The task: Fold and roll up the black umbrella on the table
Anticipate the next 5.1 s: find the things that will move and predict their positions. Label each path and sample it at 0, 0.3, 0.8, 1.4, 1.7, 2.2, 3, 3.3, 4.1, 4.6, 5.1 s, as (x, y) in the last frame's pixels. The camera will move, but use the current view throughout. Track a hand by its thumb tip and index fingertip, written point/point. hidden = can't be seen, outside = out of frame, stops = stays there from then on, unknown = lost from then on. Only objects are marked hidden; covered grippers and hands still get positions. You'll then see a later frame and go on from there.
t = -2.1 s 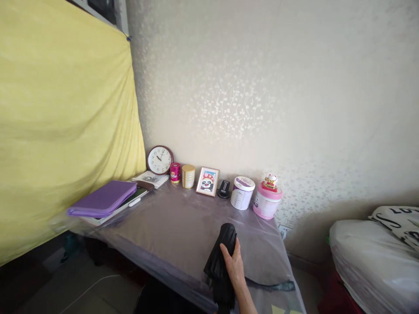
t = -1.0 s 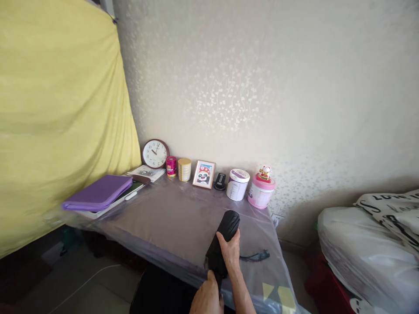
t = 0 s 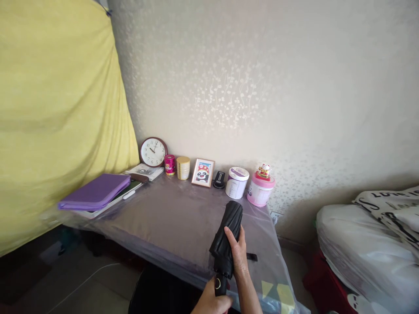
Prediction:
left hand: (231, 300)/(231, 287) (224, 298)/(220, 270) (232, 300)/(233, 286) (230, 296)/(224, 271) (234, 294)/(231, 276) (231, 292)/(222, 265) (233, 298)/(235, 282) (223, 296)/(215, 260) (219, 295)/(210, 257) (216, 290)/(210, 253) (221, 272)/(214, 237)
right hand: (228, 228)/(236, 221) (228, 230)/(234, 224) (230, 231)/(230, 227) (229, 231)/(229, 229) (229, 231)/(225, 231) (229, 232)/(229, 231) (230, 233)/(225, 234) (225, 236)/(227, 232) stops

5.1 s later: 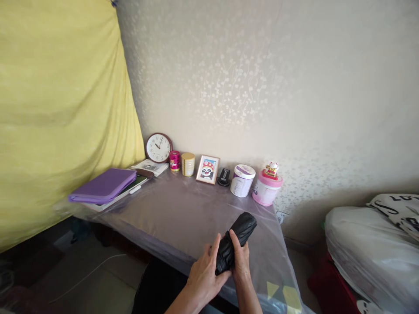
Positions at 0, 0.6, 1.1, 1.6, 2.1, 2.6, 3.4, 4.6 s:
black folding umbrella: (234, 242) (236, 240) (230, 240) (229, 239) (229, 240) (229, 238) (225, 243) (226, 243)
left hand: (225, 272)/(219, 235) (229, 263)/(224, 237) (220, 262)/(222, 237) (219, 261)/(219, 237) (219, 262)/(223, 237) (218, 262)/(225, 241) (212, 270)/(216, 243) (203, 274)/(212, 246)
right hand: (232, 233)/(233, 232) (233, 234)/(236, 233) (231, 238)/(237, 233) (229, 241)/(226, 231) (237, 245)/(238, 242) (234, 243)/(233, 242) (223, 232)/(222, 232) (244, 244)/(241, 242)

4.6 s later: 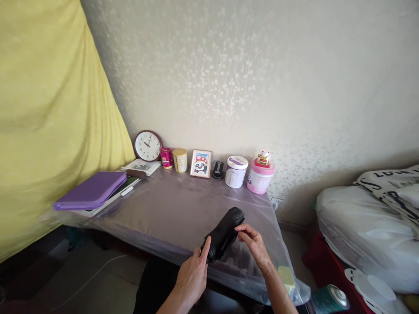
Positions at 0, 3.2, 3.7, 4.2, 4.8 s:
black folding umbrella: (223, 234) (238, 230) (234, 231) (238, 235) (241, 239)
left hand: (202, 264)/(209, 238) (224, 253)/(220, 257) (224, 253)/(218, 234) unknown

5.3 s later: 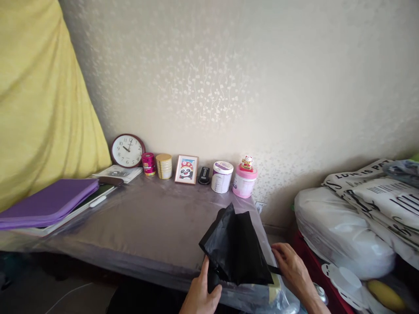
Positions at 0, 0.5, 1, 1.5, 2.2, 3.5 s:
left hand: (218, 285)/(208, 254) (214, 288)/(206, 252) (209, 290)/(210, 257) unknown
right hand: (273, 249)/(271, 250) (231, 232)/(222, 223) (212, 221)/(209, 223) (209, 227)/(206, 230) (213, 239)/(208, 240) (256, 243)/(257, 239)

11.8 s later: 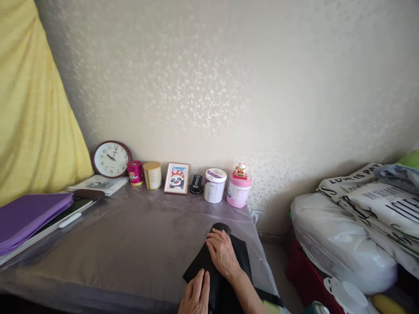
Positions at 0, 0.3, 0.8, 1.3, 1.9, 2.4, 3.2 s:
right hand: (211, 241)/(205, 241) (242, 241)/(240, 237) (248, 258)/(246, 255) (241, 255)/(239, 253) (212, 240)/(213, 232) (203, 243)/(201, 241) (204, 261)/(196, 263)

